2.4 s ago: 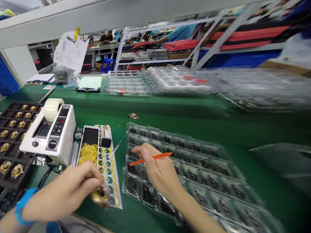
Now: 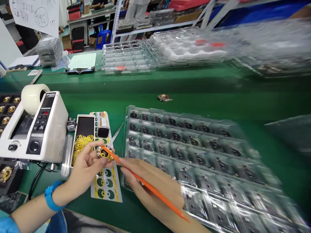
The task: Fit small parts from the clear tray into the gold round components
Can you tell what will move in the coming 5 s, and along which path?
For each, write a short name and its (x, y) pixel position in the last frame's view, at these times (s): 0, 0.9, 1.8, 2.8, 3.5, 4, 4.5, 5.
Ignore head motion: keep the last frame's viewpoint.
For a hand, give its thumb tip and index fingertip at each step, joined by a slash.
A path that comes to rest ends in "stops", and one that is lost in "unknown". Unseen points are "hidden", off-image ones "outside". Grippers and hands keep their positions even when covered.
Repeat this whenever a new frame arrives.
gold round component: (105, 153) (100, 159) (107, 164) (104, 156) (83, 136) (84, 137) (72, 134) (61, 149)
orange plastic stick: (143, 183) (167, 171) (127, 168) (137, 170) (114, 182) (116, 168) (113, 141) (88, 152)
left hand: (111, 156)/(105, 144) (110, 163)/(106, 155) (108, 169)/(116, 153) (103, 161)/(109, 144) (88, 142)/(83, 128) (89, 143)/(85, 129) (77, 139)/(69, 125) (69, 155)/(52, 147)
right hand: (125, 168)/(115, 160) (150, 160)/(131, 156) (118, 159)/(115, 165) (115, 164)/(120, 173) (103, 186)/(103, 181) (112, 166)/(107, 169) (100, 144)/(101, 150) (85, 162)/(84, 152)

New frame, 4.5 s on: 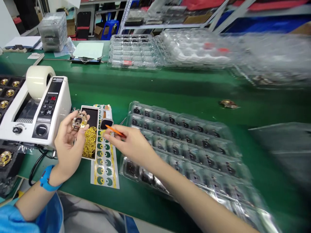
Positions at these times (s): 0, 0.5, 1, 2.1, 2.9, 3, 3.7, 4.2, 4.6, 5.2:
gold round component: (80, 121) (73, 134) (82, 157) (77, 159) (77, 145) (81, 143) (112, 140) (117, 142) (120, 143) (123, 145)
orange plastic stick: (118, 132) (90, 142) (86, 137) (82, 110) (132, 127) (148, 123) (166, 121) (142, 167) (153, 145) (150, 146)
pile of yellow rings: (89, 141) (88, 137) (84, 133) (84, 126) (87, 121) stops
left hand: (85, 127)/(78, 112) (77, 141)/(66, 129) (76, 164)/(86, 154) (76, 166)/(81, 154) (75, 152)/(76, 137) (79, 150)/(79, 134) (121, 148)/(123, 138) (128, 152)/(118, 155) (119, 147)/(128, 131) (120, 151)/(131, 135)
right hand: (104, 134)/(104, 140) (87, 151)/(86, 141) (87, 140)/(86, 139) (80, 117)/(83, 113) (134, 128)/(126, 125) (148, 125)/(140, 121) (143, 126)/(148, 129) (134, 151)/(123, 153) (130, 144)/(129, 151) (129, 144)/(129, 152)

